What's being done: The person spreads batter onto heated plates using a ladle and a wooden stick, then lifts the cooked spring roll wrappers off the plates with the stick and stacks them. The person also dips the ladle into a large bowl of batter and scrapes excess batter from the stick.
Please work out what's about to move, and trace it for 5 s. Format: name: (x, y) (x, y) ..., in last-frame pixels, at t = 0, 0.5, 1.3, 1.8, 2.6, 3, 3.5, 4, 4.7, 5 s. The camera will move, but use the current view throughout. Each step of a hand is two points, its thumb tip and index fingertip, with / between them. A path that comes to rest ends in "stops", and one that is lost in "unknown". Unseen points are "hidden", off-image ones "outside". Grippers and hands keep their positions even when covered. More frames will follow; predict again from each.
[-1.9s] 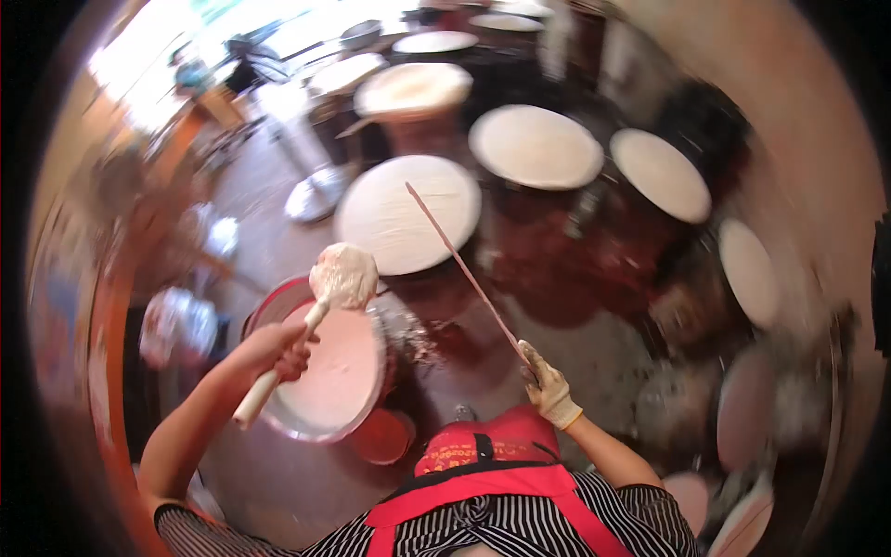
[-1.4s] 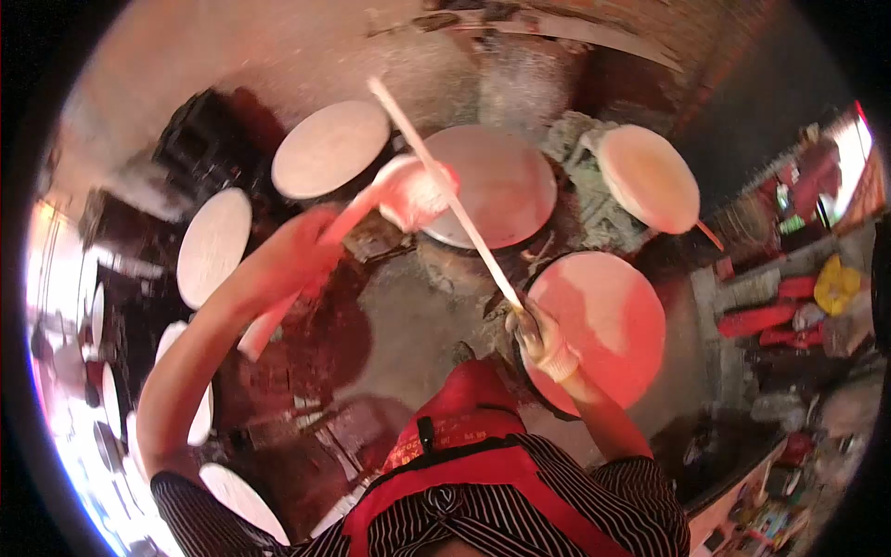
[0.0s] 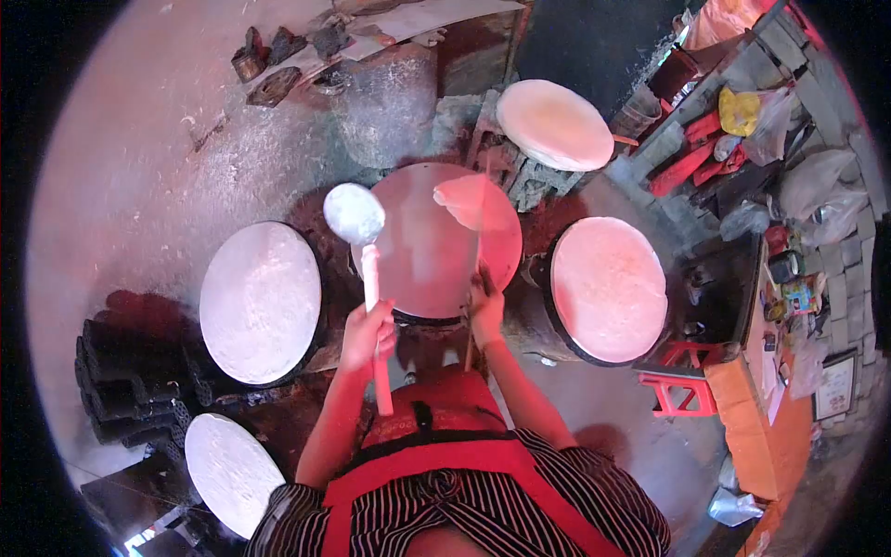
metal ladle with pale handle: (369, 265) (332, 352) (397, 406) (426, 417) (412, 400) (357, 469) (347, 487) (390, 467) (471, 415) (471, 404)
long flat wooden stick: (477, 265) (495, 252) (456, 237) (465, 236) (479, 280) (405, 318) (424, 330) (471, 333) (529, 268) (531, 281)
left hand: (393, 301)/(388, 313) (364, 375)/(363, 378) (423, 406)/(426, 402) (453, 414)/(453, 409) (434, 413)/(433, 407) (389, 487)/(381, 475) (379, 504)/(369, 489) (419, 483)/(419, 473) (501, 424)/(498, 422) (485, 416)/(487, 412)
right hand: (474, 277)/(478, 266) (493, 272)/(494, 259) (483, 250)/(473, 246) (511, 236)/(503, 237) (537, 309)/(526, 298) (415, 360)/(414, 338) (422, 353)/(422, 339) (484, 359)/(478, 350) (545, 286)/(537, 281) (532, 294)/(523, 276)

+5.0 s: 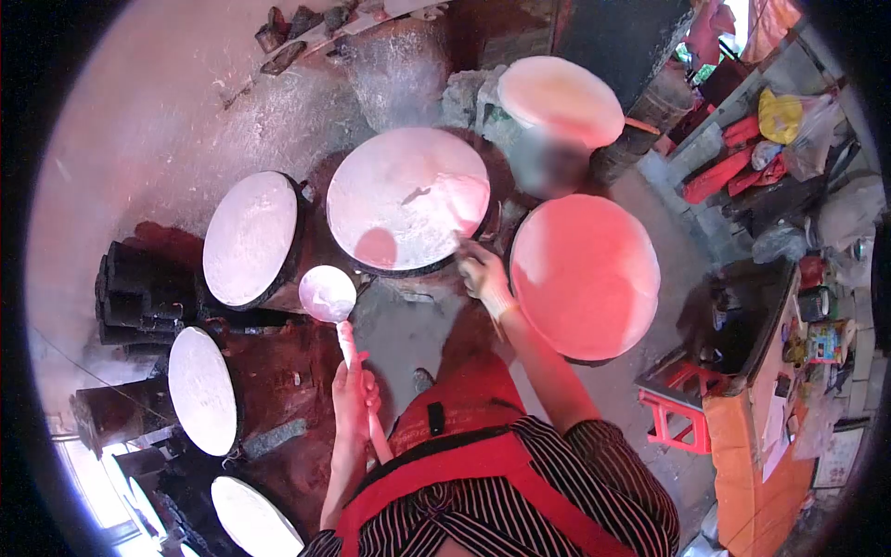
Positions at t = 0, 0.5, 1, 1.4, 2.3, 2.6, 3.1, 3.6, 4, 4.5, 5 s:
metal ladle with pale handle: (347, 338) (350, 341) (353, 291) (377, 267) (361, 387) (440, 414) (520, 406) (549, 388) (515, 367) (442, 206) (441, 205)
long flat wooden stick: (464, 240) (458, 241) (447, 258) (421, 289) (512, 301) (550, 297) (659, 225) (644, 194) (689, 120) (533, 81) (542, 120)
round spring roll wrapper: (585, 276) (585, 276) (585, 276) (585, 276) (585, 276) (585, 276) (585, 276) (578, 276) (608, 227) (572, 87) (562, 100)
left hand: (355, 354)/(365, 353) (360, 360)/(364, 359) (360, 302)/(359, 305) (384, 274)/(386, 271) (367, 396)/(369, 398) (441, 421)/(449, 420) (517, 452)/(534, 427) (542, 400)/(557, 393) (514, 375)/(522, 371) (441, 222)/(451, 219) (440, 222)/(448, 217)
right hand: (461, 253)/(456, 234) (468, 271)/(468, 257) (474, 310)/(472, 294) (440, 315)/(437, 302) (546, 381)/(552, 351) (601, 350)/(597, 331) (666, 268)/(663, 254) (659, 229)/(659, 233) (695, 171)/(693, 168) (602, 81)/(593, 67) (581, 132)/(583, 117)

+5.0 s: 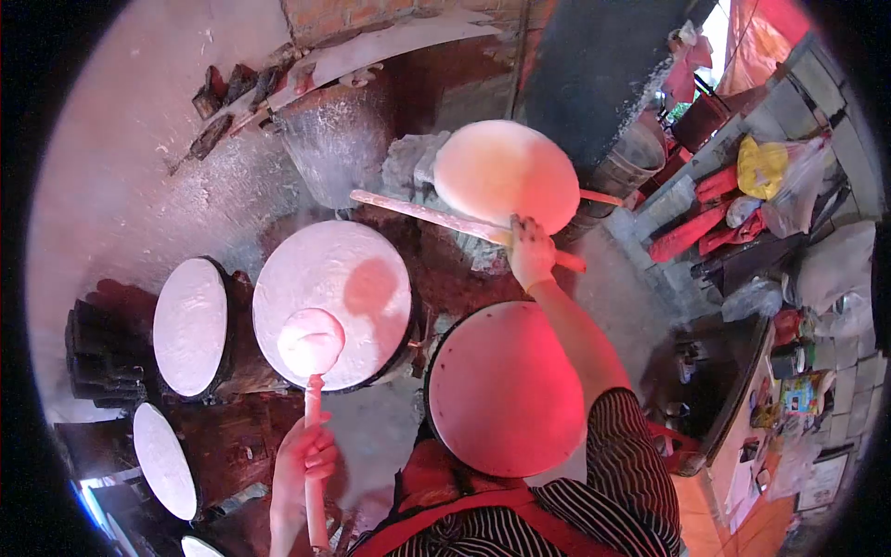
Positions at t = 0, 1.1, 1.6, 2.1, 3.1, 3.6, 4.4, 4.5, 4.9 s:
metal ladle with pale handle: (313, 397) (600, 397) (458, 535) outside outside outside outside outside outside
long flat wooden stick: (466, 227) (626, 431) (588, 451) (593, 466) (567, 458) (575, 438) (570, 496) (578, 490) (432, 447)
left hand: (312, 420)/(322, 408) (592, 414)/(590, 407) (468, 537)/(465, 542) (412, 556)/outside outside outside outside outside outside
right hand: (514, 239)/(516, 220) (616, 475)/(625, 456) (579, 473)/(583, 455) (587, 484)/(591, 467) (590, 467)/(576, 457) (622, 429)/(607, 422) (619, 515)/(609, 509) (604, 522)/(595, 516) (422, 460)/(426, 445)

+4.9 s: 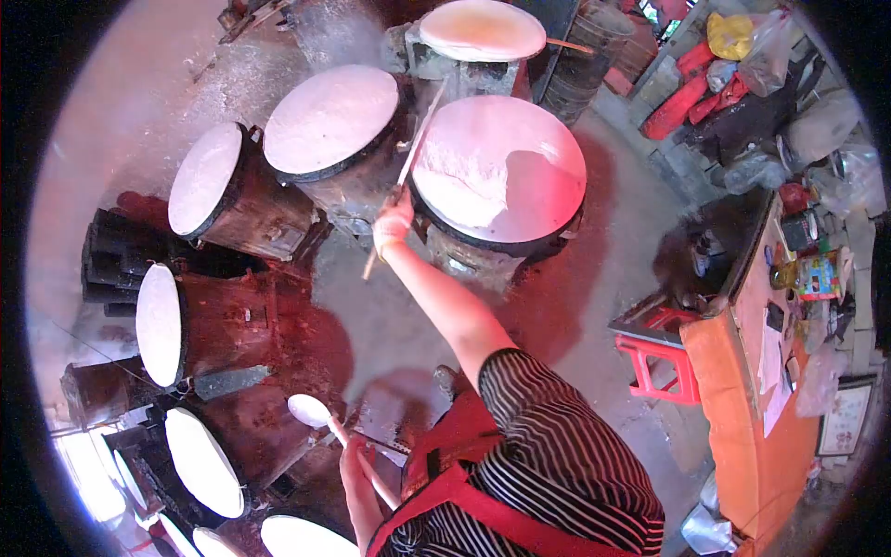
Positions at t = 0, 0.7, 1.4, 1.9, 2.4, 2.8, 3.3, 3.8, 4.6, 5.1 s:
metal ladle with pale handle: (338, 432) (361, 404) (454, 343) (491, 321) (491, 307) (502, 305) (508, 225) (524, 240) (344, 132) (307, 131)
long flat wooden stick: (406, 174) (484, 245) (554, 239) (604, 205) (559, 209) (561, 208) (577, 216) (578, 212) (435, 158) (391, 148)
left hand: (357, 436)/(359, 435) (374, 407)/(376, 406) (470, 349)/(469, 350) (514, 328)/(511, 333) (506, 321)/(501, 323) (511, 321)/(509, 323) (515, 230)/(516, 231) (525, 245)/(530, 245) (352, 131)/(353, 135) (310, 124)/(315, 121)
right hand: (396, 186)/(402, 176) (481, 259)/(484, 244) (581, 268)/(570, 271) (626, 233)/(618, 240) (567, 239)/(563, 223) (569, 234)/(565, 223) (588, 279)/(584, 263) (603, 260)/(596, 239) (462, 188)/(456, 179) (416, 187)/(414, 173)

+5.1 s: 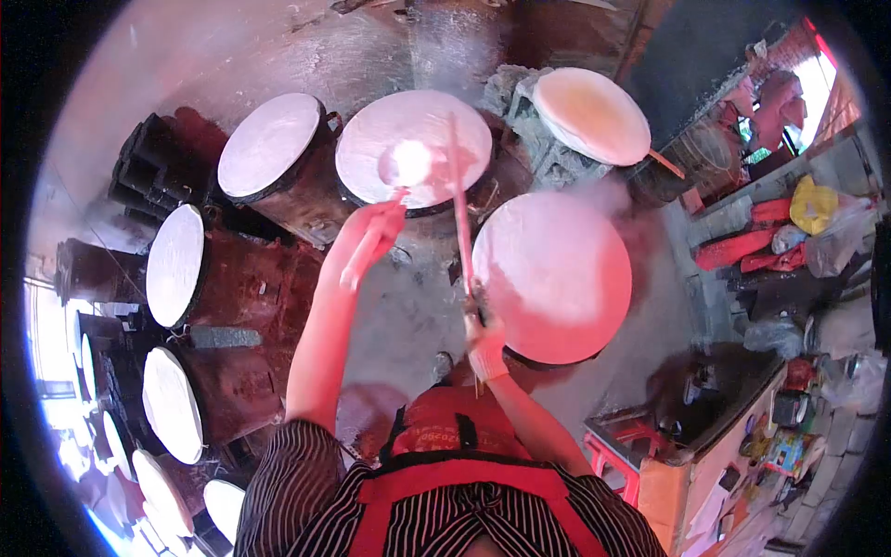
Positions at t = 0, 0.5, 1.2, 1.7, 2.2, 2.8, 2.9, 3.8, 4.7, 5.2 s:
metal ladle with pale handle: (388, 209) (390, 414) (372, 456) (326, 435) (315, 429) (261, 468) (251, 489) outside outside outside
long flat wooden stick: (464, 244) (458, 304) (365, 480) (313, 462) (302, 457) (265, 493) (258, 518) (142, 487) (124, 460) (208, 548)
round spring roll wrapper: (173, 404) (173, 404) (173, 404) (173, 404) (173, 404) (173, 404) (173, 404) (152, 442) (163, 494) (163, 494)
left hand: (394, 202)/(399, 200) (391, 419)/(400, 418) (380, 462)/(384, 460) (331, 443)/(336, 440) (319, 437)/(324, 435) (261, 466)/(270, 465) (248, 490)/(259, 484) outside outside outside
right hand: (471, 296)/(474, 279) (472, 344)/(476, 322) (459, 348)/(467, 348) (447, 333)/(462, 327) (473, 331)/(477, 326) (270, 457)/(245, 463) (263, 471)/(236, 476) (117, 455)/(115, 452) (141, 473)/(144, 471) (217, 541)/(224, 540)

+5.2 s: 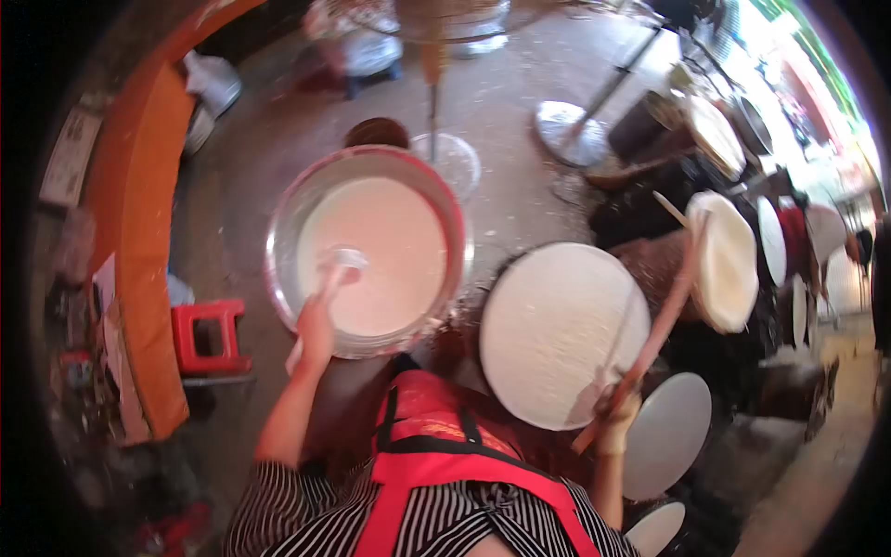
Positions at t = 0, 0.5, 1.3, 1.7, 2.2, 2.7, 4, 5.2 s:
metal ladle with pale handle: (330, 290) (367, 265) (132, 265) (238, 312) (396, 388) (725, 530) (696, 478) (582, 516)
long flat wooden stick: (659, 331) (375, 261) (364, 269) (456, 427) (612, 480) (714, 527) (683, 490) (680, 484)
left hand: (333, 299)/(333, 285) (367, 262)/(370, 262) (132, 266)/(157, 272) (225, 312)/(247, 325) (380, 391)/(388, 398) (717, 537)/(723, 526) (674, 491)/(676, 485) (587, 522)/(585, 520)
right hand: (629, 369)/(618, 363) (401, 320)/(401, 289) (471, 407)/(462, 384) (458, 455)/(477, 436) (561, 521)/(577, 509) outside (671, 496)/(678, 489) (674, 499)/(676, 487)

